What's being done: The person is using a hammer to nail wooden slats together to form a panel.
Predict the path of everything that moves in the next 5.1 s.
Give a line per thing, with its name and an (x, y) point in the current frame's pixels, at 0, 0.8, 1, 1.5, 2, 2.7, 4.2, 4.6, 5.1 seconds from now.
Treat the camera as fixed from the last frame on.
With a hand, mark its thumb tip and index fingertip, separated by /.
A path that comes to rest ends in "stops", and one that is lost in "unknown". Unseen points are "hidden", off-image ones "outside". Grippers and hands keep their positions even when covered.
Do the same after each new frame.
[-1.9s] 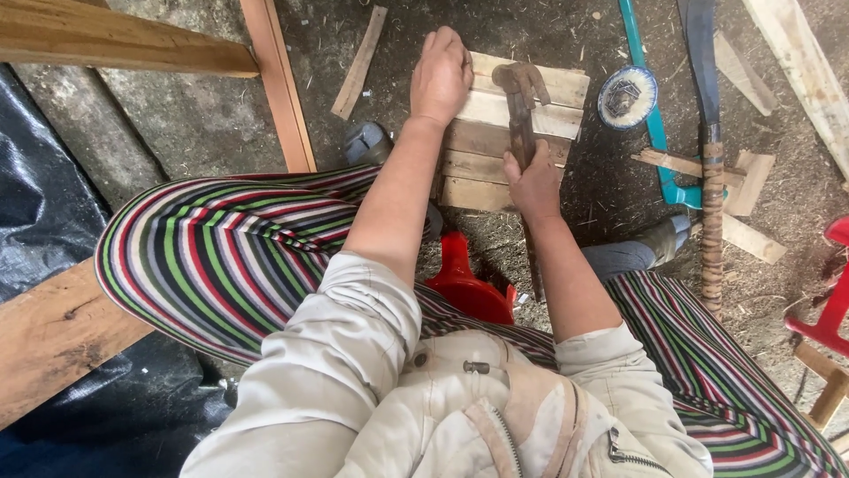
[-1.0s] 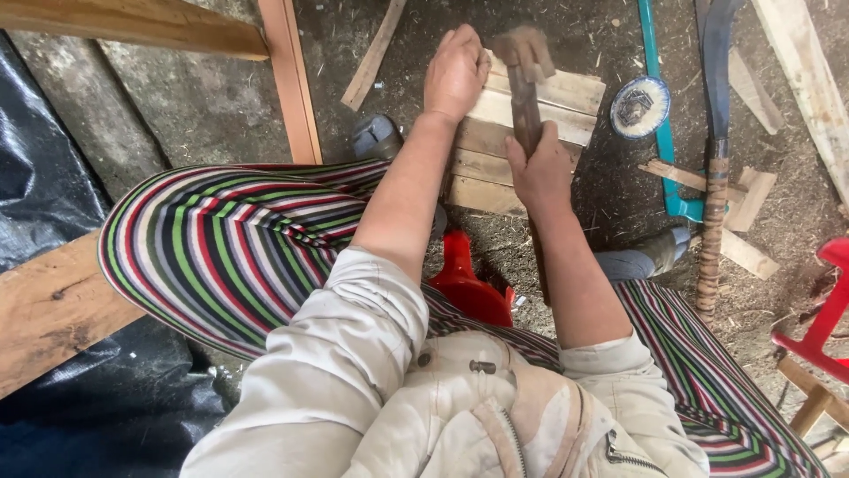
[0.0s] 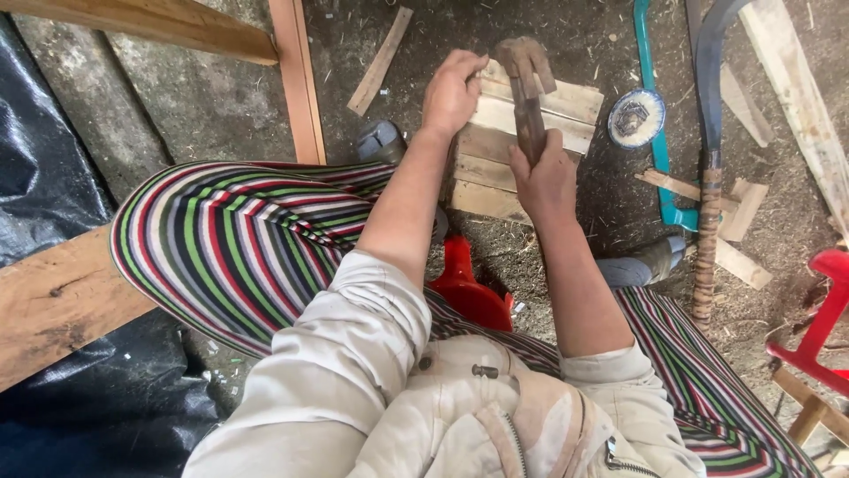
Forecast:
claw hammer with wooden handle: (532, 138) (531, 149) (537, 152) (539, 152) (538, 147) (518, 150) (532, 154) (529, 149) (535, 153)
left hand: (475, 79)/(486, 59) (485, 81)/(486, 67) (487, 78)/(486, 63) (495, 75)/(490, 66) (479, 81)/(491, 56) (477, 82)/(490, 54) (468, 84)/(490, 53) (454, 86)/(489, 54) (484, 85)/(491, 56)
right hand: (512, 146)/(533, 148) (514, 162)/(534, 162) (525, 162)/(539, 162) (523, 161)/(537, 165) (518, 153)/(532, 159) (504, 160)/(516, 157) (512, 163)/(527, 167) stops

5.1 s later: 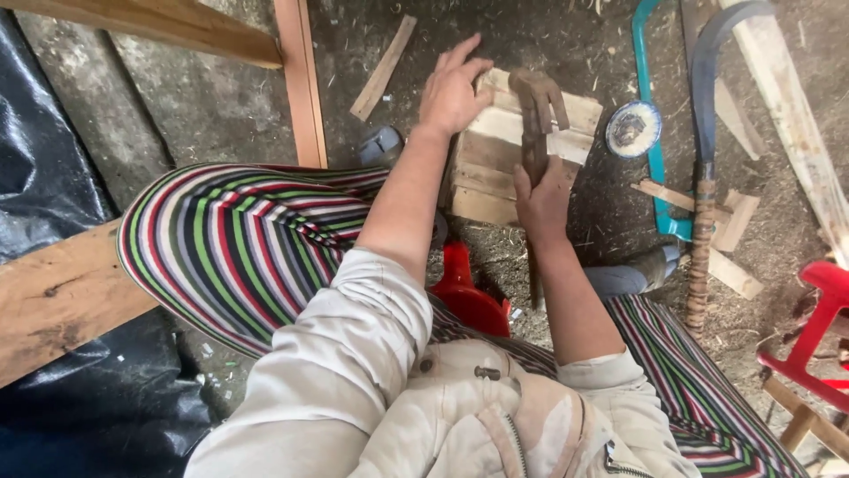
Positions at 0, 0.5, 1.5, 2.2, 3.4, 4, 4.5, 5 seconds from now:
claw hammer with wooden handle: (535, 159) (538, 156) (603, 144) (580, 196) (644, 64) (588, 60) (598, 57) (608, 55)
wooden slat panel assembly: (520, 149) (519, 147) (523, 148) (504, 148) stops
left hand: (485, 91)/(493, 63) (476, 85)/(492, 61) (466, 110)/(441, 120) (525, 102)/(506, 80) (515, 159)/(506, 105) (513, 159)/(510, 104) (513, 160)/(508, 107) (511, 161)/(506, 110)
right hand: (517, 167)/(531, 169) (519, 163)/(533, 167) (582, 146)/(603, 144) (566, 195)/(571, 199) (595, 93)/(620, 75) (548, 21)/(557, 4) unknown

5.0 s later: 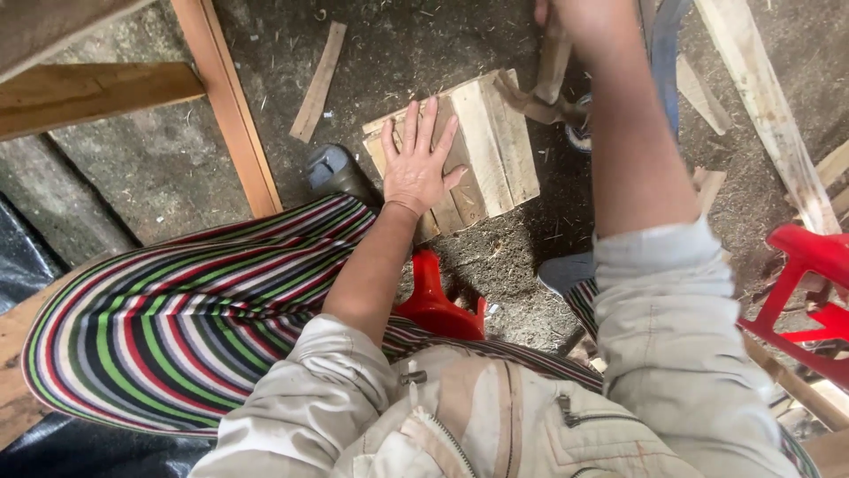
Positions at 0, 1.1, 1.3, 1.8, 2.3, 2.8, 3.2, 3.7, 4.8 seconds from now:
claw hammer with wooden handle: (553, 56) (687, 183) (709, 190) (626, 195) (624, 198) (627, 212) (639, 215) (643, 210) (632, 210)
left hand: (466, 168)/(455, 115) (468, 167)/(455, 113) (469, 166)/(455, 113) (467, 166)/(453, 113) (482, 125)/(466, 76) (489, 89)/(498, 72) (504, 86)/(498, 73) (500, 81)/(505, 68) (483, 93)/(489, 64)
right hand: outside/(540, 26) (664, 130)/(668, 145) (687, 132)/(689, 147) (590, 145)/(605, 148) (592, 151)/(605, 153) (593, 165)/(607, 166) (601, 163)/(619, 165) (612, 162)/(622, 163) (596, 164)/(611, 161)

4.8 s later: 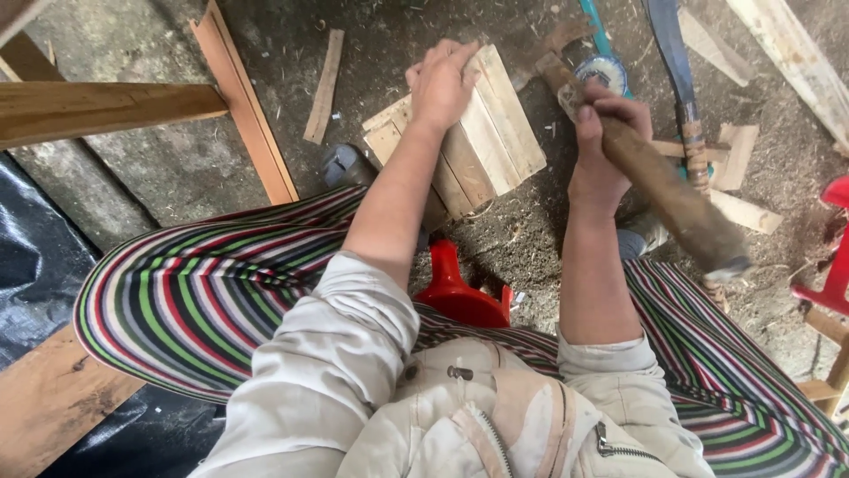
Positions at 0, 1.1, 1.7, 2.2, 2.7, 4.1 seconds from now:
claw hammer with wooden handle: (626, 149) (548, 198) (553, 190) (541, 154) (538, 154) (530, 155)
wooden slat panel assembly: (456, 134) (456, 132) (456, 134) (453, 135) (453, 133) (461, 77)
left hand: (476, 72)/(479, 44) (484, 72)/(465, 44) (487, 69)/(454, 60) (483, 75)/(453, 65) (480, 72)/(454, 65) (457, 10)/outside
right hand: (582, 107)/(598, 102) (536, 186)/(542, 147) (543, 209)/(566, 198) (538, 180)/(558, 135) (537, 176)/(560, 134) (506, 164)/(515, 152)

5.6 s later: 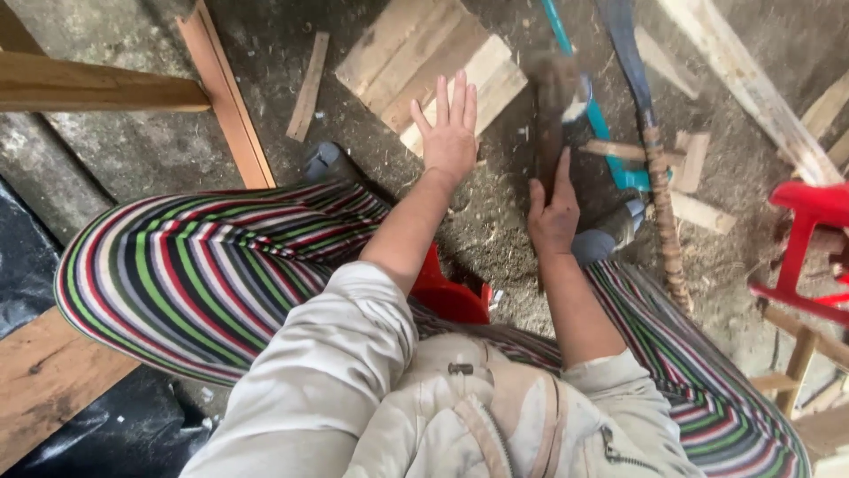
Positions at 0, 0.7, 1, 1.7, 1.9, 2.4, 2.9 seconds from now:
claw hammer with wooden handle: (548, 157) (549, 156) (538, 155) (556, 162) (617, 163) stops
left hand: (478, 131)/(471, 82) (470, 129)/(471, 81) (469, 128)/(470, 80) (472, 111)/(432, 52) (374, 71)/(319, 68) (367, 76)/(367, 106) (360, 69)/(361, 104)
right hand: (535, 182)/(567, 152) (539, 174)/(569, 145) (528, 180)/(555, 149) (540, 181)/(573, 164) (587, 174)/(611, 175) (526, 103)/(533, 78) (517, 86)/(525, 70)

